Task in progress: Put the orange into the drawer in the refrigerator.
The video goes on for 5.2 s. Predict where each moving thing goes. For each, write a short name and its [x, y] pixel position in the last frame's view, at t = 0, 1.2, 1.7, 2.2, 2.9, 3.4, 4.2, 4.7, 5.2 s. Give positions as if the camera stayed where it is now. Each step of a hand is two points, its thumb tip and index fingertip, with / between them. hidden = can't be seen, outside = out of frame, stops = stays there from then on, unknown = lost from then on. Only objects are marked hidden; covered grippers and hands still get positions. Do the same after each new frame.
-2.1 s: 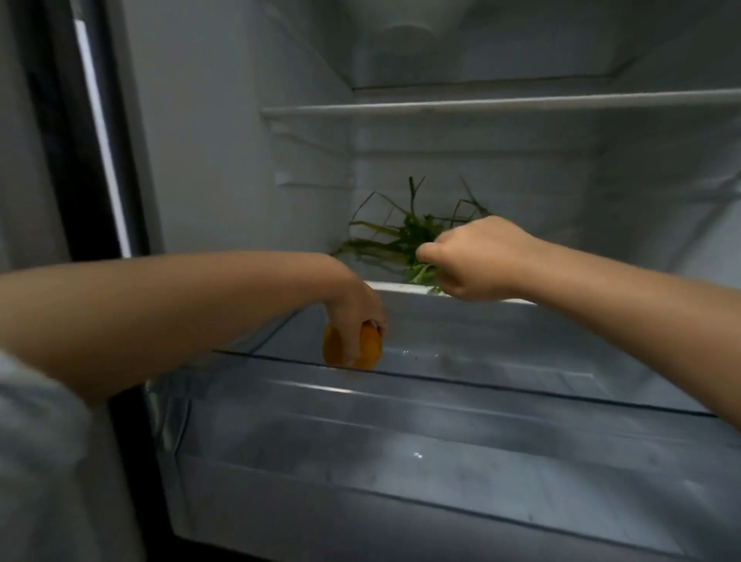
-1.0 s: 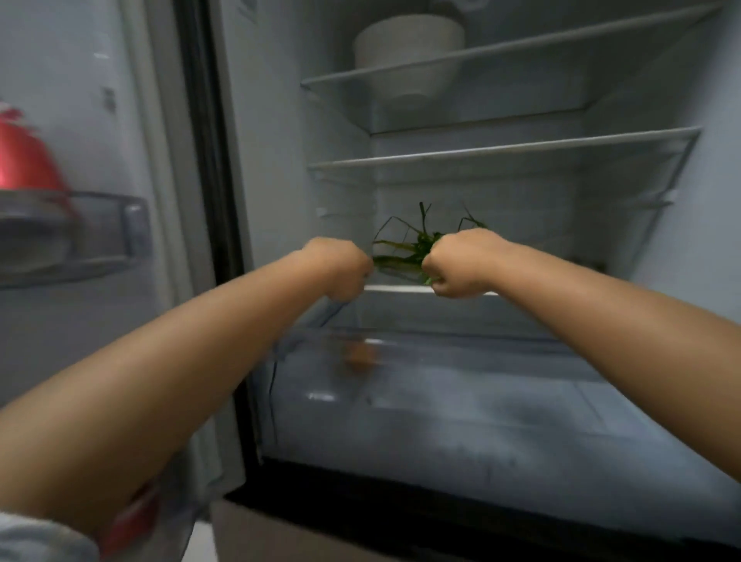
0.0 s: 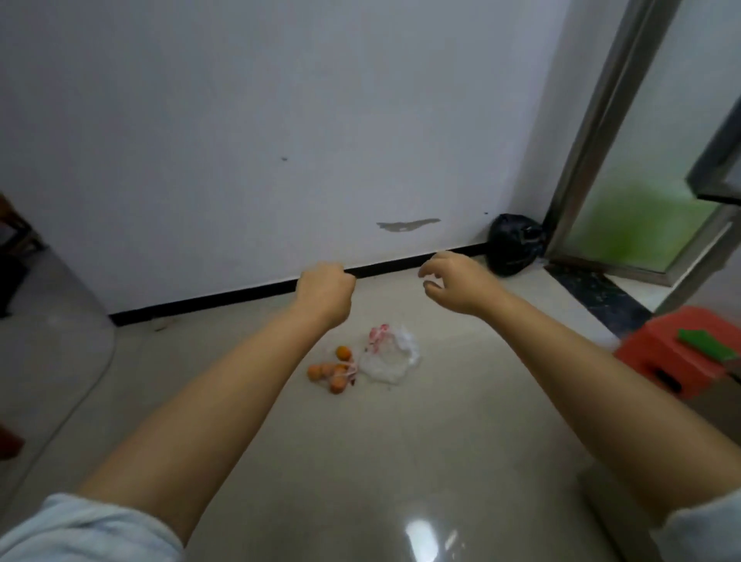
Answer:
orange: [340, 371] [340, 371] [340, 371] [340, 371] [336, 372] [333, 373] [344, 376] [339, 348] [337, 253]
deep orange mandarin: hidden [341, 359] [341, 359] [341, 365] [347, 360] [349, 357] [359, 357] [353, 338] [359, 237]
left hand: [340, 287]/[339, 287] [314, 333]/[314, 333] [335, 361]/[336, 366] [334, 375]/[329, 379] [338, 372]/[335, 366] [334, 375]/[339, 364] [344, 381]/[345, 367] [342, 351]/[335, 343] [339, 258]/[336, 244]
right hand: [424, 278]/[417, 269] [346, 325]/[344, 329] [348, 355]/[348, 361] [343, 375]/[341, 365] [350, 372]/[350, 363] [350, 368]/[350, 358] [359, 369]/[360, 356] [351, 351]/[354, 339] [358, 251]/[360, 244]

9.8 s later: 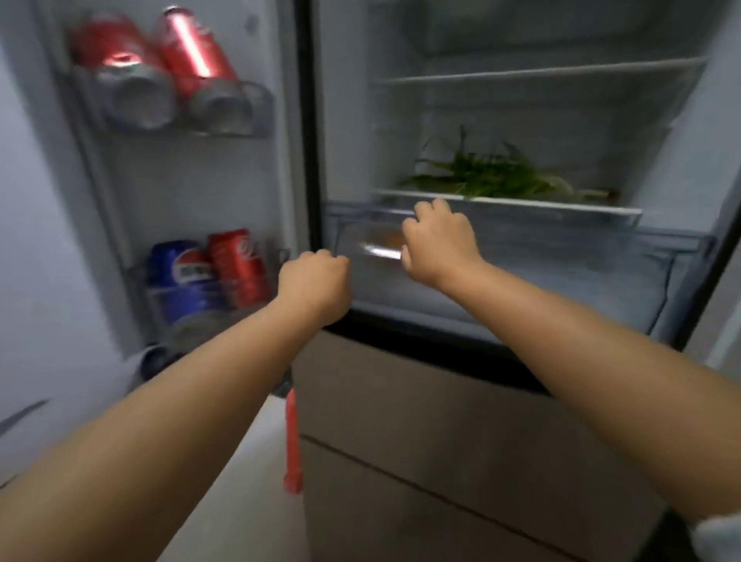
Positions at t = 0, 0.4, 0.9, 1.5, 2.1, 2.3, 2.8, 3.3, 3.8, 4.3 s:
left hand: [340, 278]/[334, 269] outside outside outside outside outside outside outside outside outside
right hand: [402, 240]/[410, 223] [38, 456]/[70, 426] outside outside outside outside outside outside outside outside

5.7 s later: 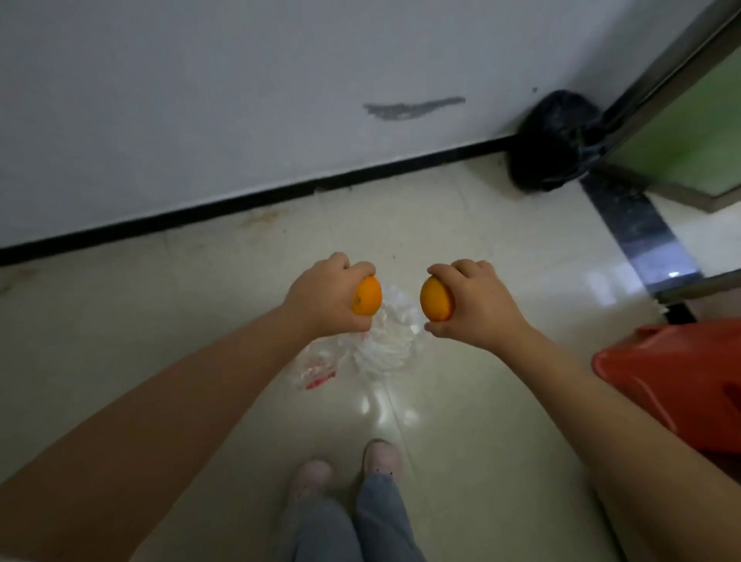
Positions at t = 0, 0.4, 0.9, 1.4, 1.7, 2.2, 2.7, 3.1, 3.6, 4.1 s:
small orange: [366, 295] [624, 307] hidden hidden hidden hidden hidden hidden hidden hidden
yellowish orange: [438, 299] outside hidden hidden hidden hidden hidden hidden hidden hidden
left hand: [375, 318]/[375, 270] [630, 362]/[689, 263] unknown
right hand: [420, 325]/[421, 261] [718, 404]/outside unknown

